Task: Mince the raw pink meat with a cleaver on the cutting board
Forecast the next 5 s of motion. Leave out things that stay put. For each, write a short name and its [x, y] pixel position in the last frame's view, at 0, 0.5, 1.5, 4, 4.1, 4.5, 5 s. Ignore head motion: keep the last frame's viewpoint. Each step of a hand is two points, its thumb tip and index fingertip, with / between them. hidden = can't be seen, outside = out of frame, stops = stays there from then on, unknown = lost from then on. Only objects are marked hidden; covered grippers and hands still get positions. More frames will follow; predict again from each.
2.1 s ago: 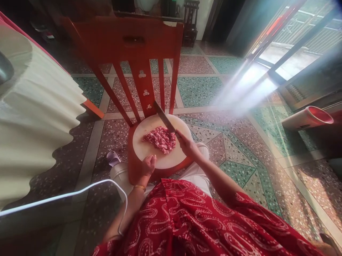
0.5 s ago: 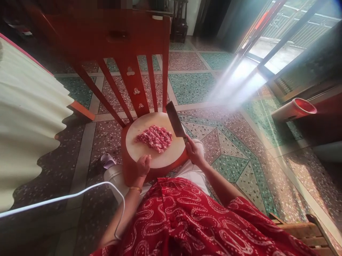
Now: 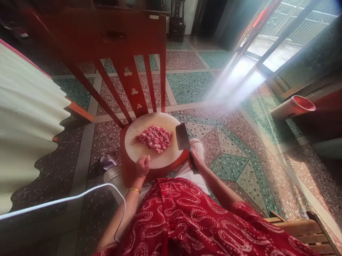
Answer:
steel cleaver with black handle: [183, 139] [162, 133] [151, 122] [145, 136] [152, 136] [163, 137] [157, 119]
pile of raw pink minced meat: [155, 138] [152, 139] [149, 141] [156, 138] [159, 141] [157, 140] [155, 141]
left hand: [148, 157]/[150, 162] [148, 157]/[148, 163] [145, 159]/[147, 163] [148, 136]/[148, 134] [154, 138]/[153, 132] [157, 145]/[156, 139] [141, 158]/[143, 154]
right hand: [191, 149]/[189, 146] [170, 148]/[168, 143] [166, 142]/[163, 133] [137, 160]/[139, 158] [146, 160]/[148, 158] [170, 155]/[171, 157] [172, 148]/[170, 138]

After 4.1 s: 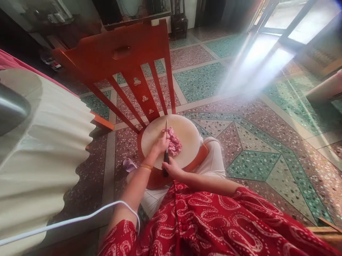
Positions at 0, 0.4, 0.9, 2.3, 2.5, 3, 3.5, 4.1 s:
steel cleaver with black handle: [166, 139] [176, 140] [169, 123] [166, 136] [167, 127] [170, 137] [165, 132] [166, 137]
left hand: [168, 140]/[166, 135] [171, 148]/[170, 141] [158, 161]/[159, 157] [155, 158]/[158, 157] stops
right hand: [163, 163]/[164, 161] [185, 157]/[187, 158] [187, 150]/[184, 140] [185, 151]/[180, 143] [185, 150]/[180, 139] stops

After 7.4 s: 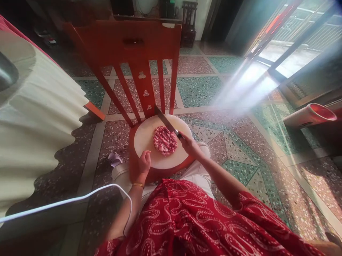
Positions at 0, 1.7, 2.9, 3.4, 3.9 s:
steel cleaver with black handle: [167, 123] [184, 128] [169, 115] [163, 139] [163, 133]
right hand: [182, 140]/[179, 132] [196, 140]/[193, 140] [184, 144]/[181, 135] [177, 150]/[173, 144] [179, 149]/[175, 143]

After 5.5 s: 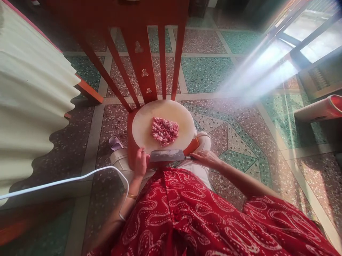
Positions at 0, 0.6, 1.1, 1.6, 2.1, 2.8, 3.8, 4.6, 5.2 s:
steel cleaver with black handle: [170, 156] [168, 130] [168, 122] [165, 92] [158, 123] [144, 105] [151, 129] [147, 126] [151, 130]
right hand: [194, 159]/[189, 153] [187, 129]/[184, 126] [184, 127]/[182, 133] [179, 131]/[179, 120] [170, 136]/[167, 126] [168, 137]/[163, 127] [165, 144]/[161, 136] stops

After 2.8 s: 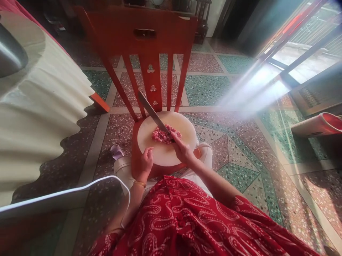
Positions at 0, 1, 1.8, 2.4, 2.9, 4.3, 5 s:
steel cleaver with black handle: [154, 116] [157, 138] [155, 135] [157, 138] [161, 132] [164, 133] [171, 122]
right hand: [174, 146]/[170, 136] [170, 152]/[167, 144] [170, 150]/[167, 141] [172, 150]/[168, 143] [174, 145]/[171, 138] [176, 147]/[174, 139] [181, 146]/[180, 137]

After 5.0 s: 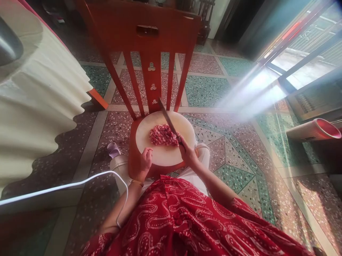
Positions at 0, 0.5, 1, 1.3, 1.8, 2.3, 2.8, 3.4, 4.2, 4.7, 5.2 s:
steel cleaver with black handle: [169, 122] [172, 134] [170, 122] [171, 135] [170, 123] [176, 117] [176, 133] [184, 145] [165, 124] [163, 135] [158, 126]
right hand: [179, 146]/[178, 137] [181, 147]/[179, 140] [182, 145]/[180, 136] [180, 149]/[177, 142] [183, 147]/[181, 139] [186, 146]/[184, 137] [184, 147]/[181, 145] [187, 160]/[181, 169] [175, 139]/[175, 144] [176, 150]/[173, 142] [175, 147]/[170, 138]

